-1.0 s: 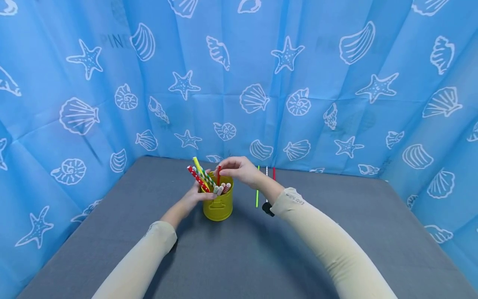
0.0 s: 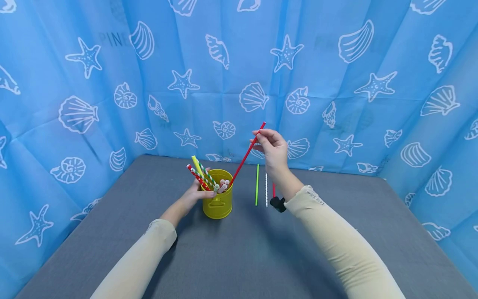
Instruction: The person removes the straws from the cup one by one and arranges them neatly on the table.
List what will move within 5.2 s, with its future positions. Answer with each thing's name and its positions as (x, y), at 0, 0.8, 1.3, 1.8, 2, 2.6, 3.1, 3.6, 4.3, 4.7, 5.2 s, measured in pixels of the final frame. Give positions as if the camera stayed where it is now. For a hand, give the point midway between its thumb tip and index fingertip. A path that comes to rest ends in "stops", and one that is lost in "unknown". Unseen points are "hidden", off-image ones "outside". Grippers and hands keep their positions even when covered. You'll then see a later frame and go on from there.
solid red straw: (246, 158) (270, 161) (279, 172) (279, 177) (282, 179) (279, 185) (276, 183) (278, 183) (283, 186) (281, 187) (279, 190)
right hand: (262, 133) (281, 140) (287, 151) (289, 158) (290, 161) (287, 168) (284, 171) (284, 178) (285, 182) (288, 178) (284, 163)

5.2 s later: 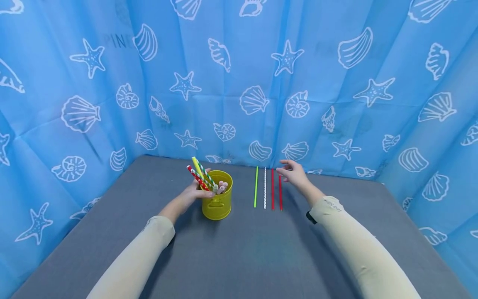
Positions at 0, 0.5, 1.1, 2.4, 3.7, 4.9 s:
green and white striped straw: (209, 179) (209, 179) (209, 179) (220, 160) (276, 165) (290, 187)
right hand: (283, 165) (248, 163) (213, 171) (224, 157) (283, 150) (293, 174)

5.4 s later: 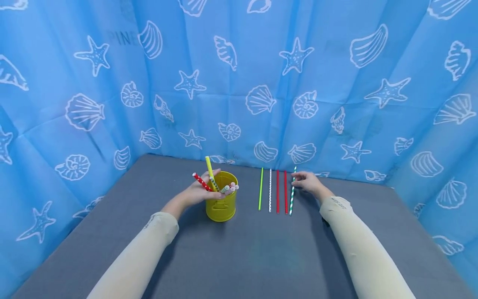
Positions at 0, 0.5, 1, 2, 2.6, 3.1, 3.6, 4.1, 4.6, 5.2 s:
right hand: (297, 179) (294, 181) (296, 186) (295, 187) (299, 186) (304, 182) (292, 174) (259, 175) (235, 177) (217, 181)

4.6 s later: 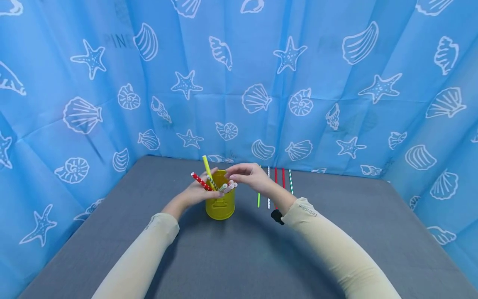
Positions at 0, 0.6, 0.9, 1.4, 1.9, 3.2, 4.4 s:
green, yellow and white striped straw: (212, 184) (212, 183) (215, 180) (234, 168) (251, 155) (285, 169) (303, 186)
right hand: (233, 175) (215, 180) (218, 179) (237, 162) (266, 140) (290, 151) (306, 169)

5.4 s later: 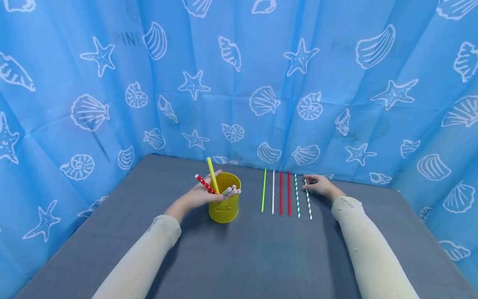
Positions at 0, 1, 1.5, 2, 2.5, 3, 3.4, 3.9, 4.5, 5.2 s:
right hand: (308, 181) (307, 191) (307, 191) (308, 190) (309, 190) (309, 189) (311, 180) (294, 174) (262, 185) (242, 191)

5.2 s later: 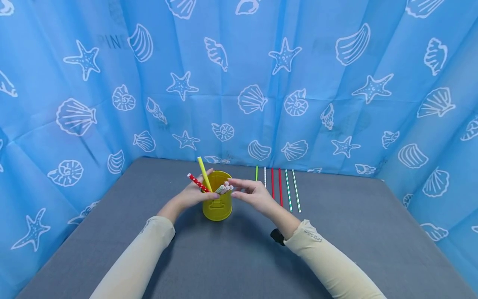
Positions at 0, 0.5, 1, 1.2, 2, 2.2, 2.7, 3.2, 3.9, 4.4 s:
thick red and white striped straw: (226, 186) (224, 188) (224, 189) (224, 188) (244, 168) (251, 162) (263, 178) (266, 210) (259, 236) (257, 244)
right hand: (234, 188) (231, 189) (228, 190) (228, 189) (260, 153) (272, 142) (275, 148) (268, 178) (261, 204) (257, 213)

